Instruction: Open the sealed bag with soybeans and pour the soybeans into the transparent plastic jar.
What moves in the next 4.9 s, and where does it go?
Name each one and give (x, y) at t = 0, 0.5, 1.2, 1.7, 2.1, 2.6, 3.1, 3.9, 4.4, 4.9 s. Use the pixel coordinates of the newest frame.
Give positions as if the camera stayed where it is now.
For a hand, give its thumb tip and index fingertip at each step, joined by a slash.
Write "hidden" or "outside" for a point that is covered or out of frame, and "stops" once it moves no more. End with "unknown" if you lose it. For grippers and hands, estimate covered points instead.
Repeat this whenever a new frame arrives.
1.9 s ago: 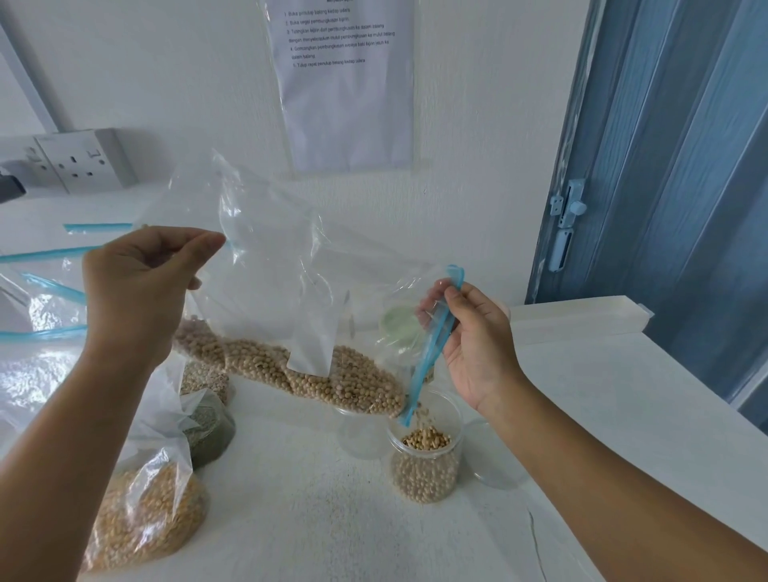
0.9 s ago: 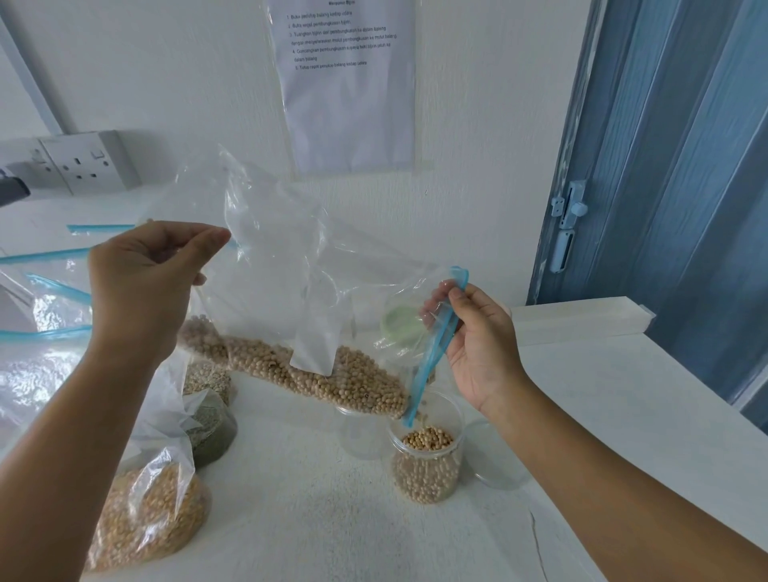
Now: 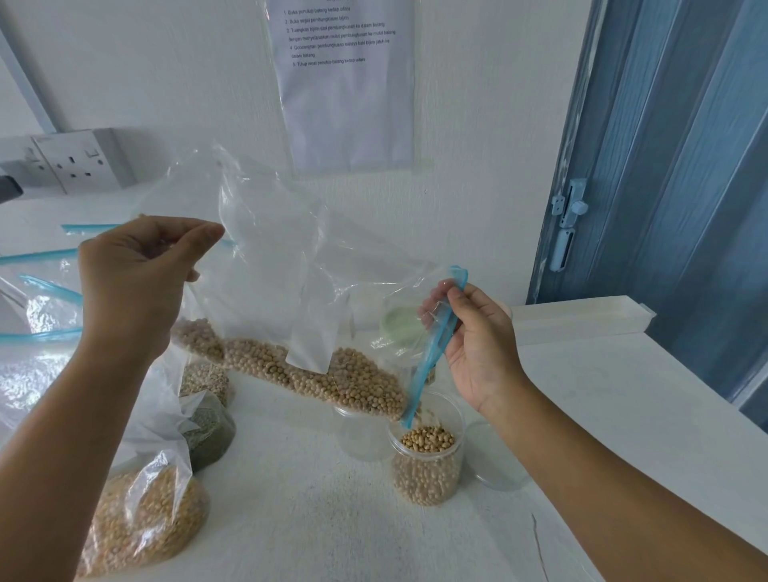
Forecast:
left hand: (216, 221)/(207, 216) (215, 219)/(206, 214) (209, 217)/(199, 216) (200, 219)/(192, 219) (208, 221)/(197, 220) (209, 223)/(200, 216) (208, 214)/(200, 212) (211, 213)/(201, 208) stops

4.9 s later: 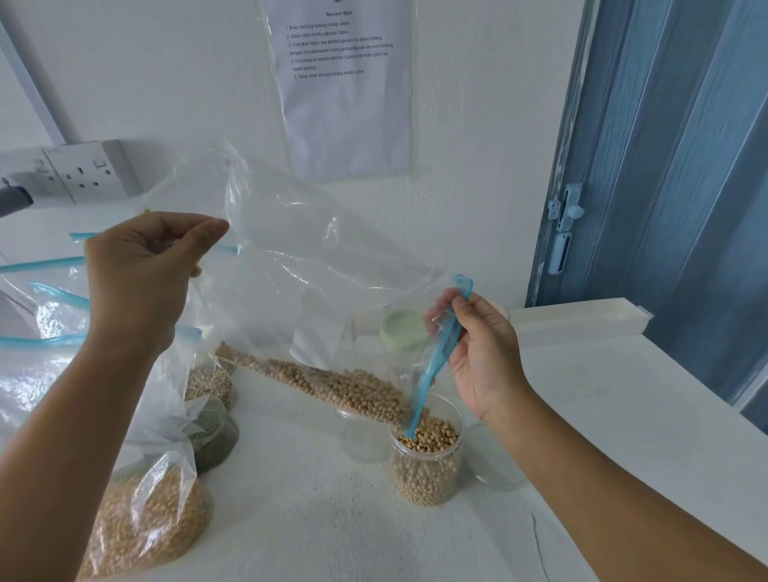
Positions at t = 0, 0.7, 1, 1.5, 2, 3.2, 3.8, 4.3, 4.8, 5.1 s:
left hand: (222, 219)/(210, 211) (217, 212)/(207, 208) (219, 219)/(208, 214) (223, 217)/(214, 212) (224, 211)/(214, 206) (238, 207)/(229, 203) (240, 209)/(232, 205) (238, 211)/(229, 207) (246, 205)/(238, 197) (244, 204)/(235, 200)

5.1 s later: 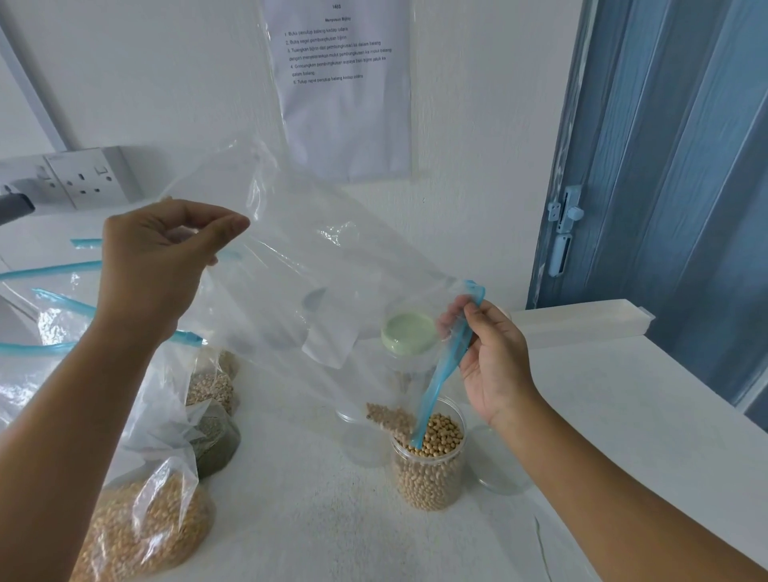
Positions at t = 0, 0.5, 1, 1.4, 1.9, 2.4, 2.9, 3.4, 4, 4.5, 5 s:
clear zip bag with blue seal: (323, 290) (332, 287) (335, 285) (338, 276) (347, 281) (351, 279) (350, 285) (344, 280) (349, 279) (354, 279) (355, 286)
left hand: (244, 210)/(236, 206) (260, 204)/(253, 197) (267, 199)/(260, 190) (275, 184)/(269, 179) (288, 198)/(280, 193) (298, 201)/(290, 194) (295, 210)/(287, 204) (287, 207)/(278, 199) (289, 210)/(285, 197) (290, 210)/(292, 196) (289, 220)/(290, 208)
right hand: (466, 308)/(454, 303) (469, 314)/(458, 309) (475, 314)/(463, 306) (475, 310)/(464, 303) (478, 319)/(467, 309) (478, 323)/(467, 314) (478, 322)/(466, 314) (474, 324)/(462, 315) (478, 322)/(467, 312) (481, 323)/(472, 310) (442, 348)/(466, 327)

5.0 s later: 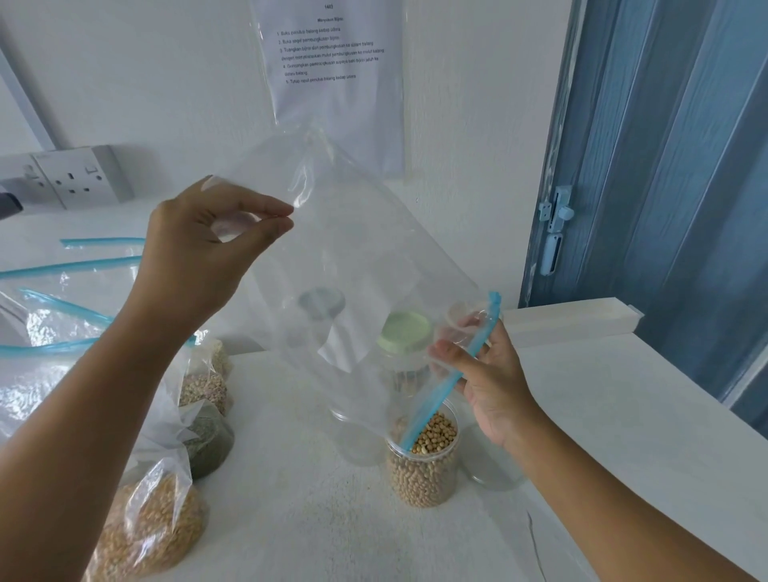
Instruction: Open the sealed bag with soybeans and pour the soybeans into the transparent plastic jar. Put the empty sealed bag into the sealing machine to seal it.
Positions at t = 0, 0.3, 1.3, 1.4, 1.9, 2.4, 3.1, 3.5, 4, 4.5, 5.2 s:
clear zip bag with blue seal: (348, 284) (345, 293) (353, 295) (356, 293) (371, 286) (396, 263) (402, 259) (395, 271) (397, 275) (473, 306) (671, 309)
left hand: (282, 219)/(283, 207) (255, 251)/(288, 227) (315, 386)/(310, 361) (297, 364)/(300, 337) (330, 345)/(328, 341) (371, 332)/(360, 306) (359, 321)/(358, 305) (365, 320)/(361, 304) (353, 310)/(351, 304) (454, 350)/(452, 305) (709, 196)/(652, 160)
right hand: (435, 346)/(459, 326) (437, 347)/(451, 333) (443, 348)/(460, 326) (444, 348)/(461, 327) (440, 349)/(464, 324) (435, 370)/(469, 331) (443, 366)/(473, 332) (436, 372)/(469, 335) (457, 355)/(483, 326) (576, 299)/(576, 274) (754, 224)/(753, 230)

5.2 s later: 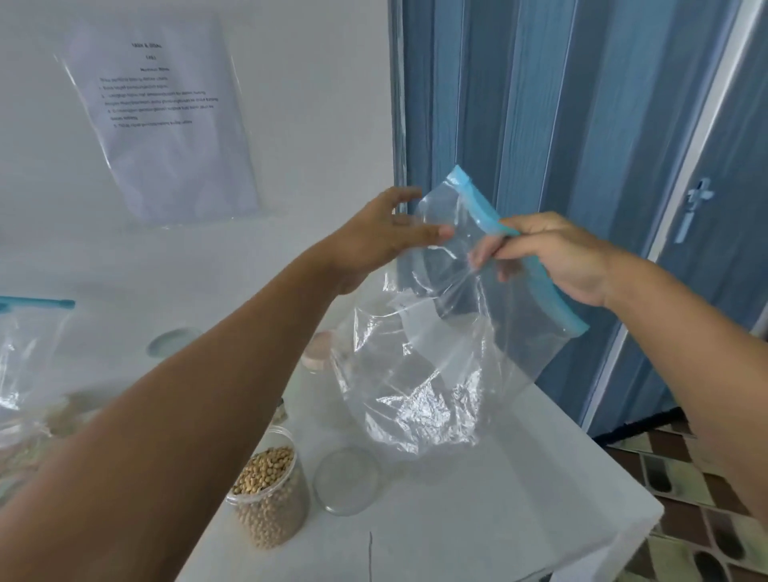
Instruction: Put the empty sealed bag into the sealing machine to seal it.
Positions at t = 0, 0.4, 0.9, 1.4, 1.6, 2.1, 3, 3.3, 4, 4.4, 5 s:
clear zip bag with blue seal: (444, 330) (437, 299) (448, 318) (511, 378) (495, 404) (497, 426) (480, 419) (477, 417) (476, 412) (474, 408) (457, 405)
long white box-shaped sealer: (420, 330) (420, 330) (420, 330) (420, 330) (420, 330) (420, 330) (425, 315) (435, 337) (433, 342) (435, 349) (434, 351)
left hand: (450, 236)/(426, 204) (410, 213)/(414, 230) (404, 243)/(373, 207) (422, 299)/(421, 298) (414, 354)/(414, 345) (427, 385)/(419, 371) (400, 330)/(406, 317) (408, 353)/(418, 345) (400, 359)/(412, 360) (399, 360)/(409, 359) (396, 364)/(410, 364)
right hand: (494, 256)/(481, 263) (509, 253)/(523, 216) (504, 275)/(497, 266) (502, 304)/(495, 302) (487, 341)/(479, 339) (470, 366)/(462, 364) (457, 394)/(450, 372) (451, 387)/(444, 365) (458, 404)/(444, 382) (460, 409)/(446, 378) (479, 376)/(458, 368)

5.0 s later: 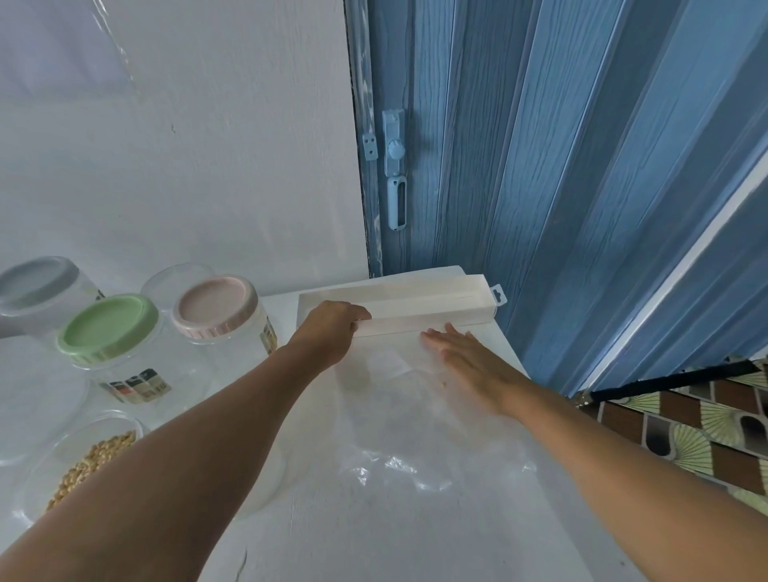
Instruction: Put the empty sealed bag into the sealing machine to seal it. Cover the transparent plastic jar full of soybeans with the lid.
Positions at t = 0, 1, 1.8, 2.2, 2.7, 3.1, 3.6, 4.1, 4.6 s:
long white box-shaped sealer: (398, 306) (393, 310) (385, 320) stops
clear round jar lid: (256, 482) (256, 482) (232, 476) (222, 463) (129, 446) (68, 458) (61, 470) (64, 470) (57, 477)
left hand: (344, 321)/(365, 321) (353, 323)/(358, 293) (113, 523)/(41, 407) (96, 526)/(35, 436) (97, 540)/(81, 426) (107, 530)/(92, 422) (105, 537)/(93, 421) (105, 538)/(96, 422) (106, 543)/(97, 425)
right hand: (445, 350)/(424, 334) (382, 385)/(381, 341) (231, 545)/(243, 428) (202, 522)/(247, 400) (88, 524)/(129, 388) (41, 528)/(62, 388) (53, 531)/(27, 425) (50, 535)/(26, 426) (31, 550)/(28, 447)

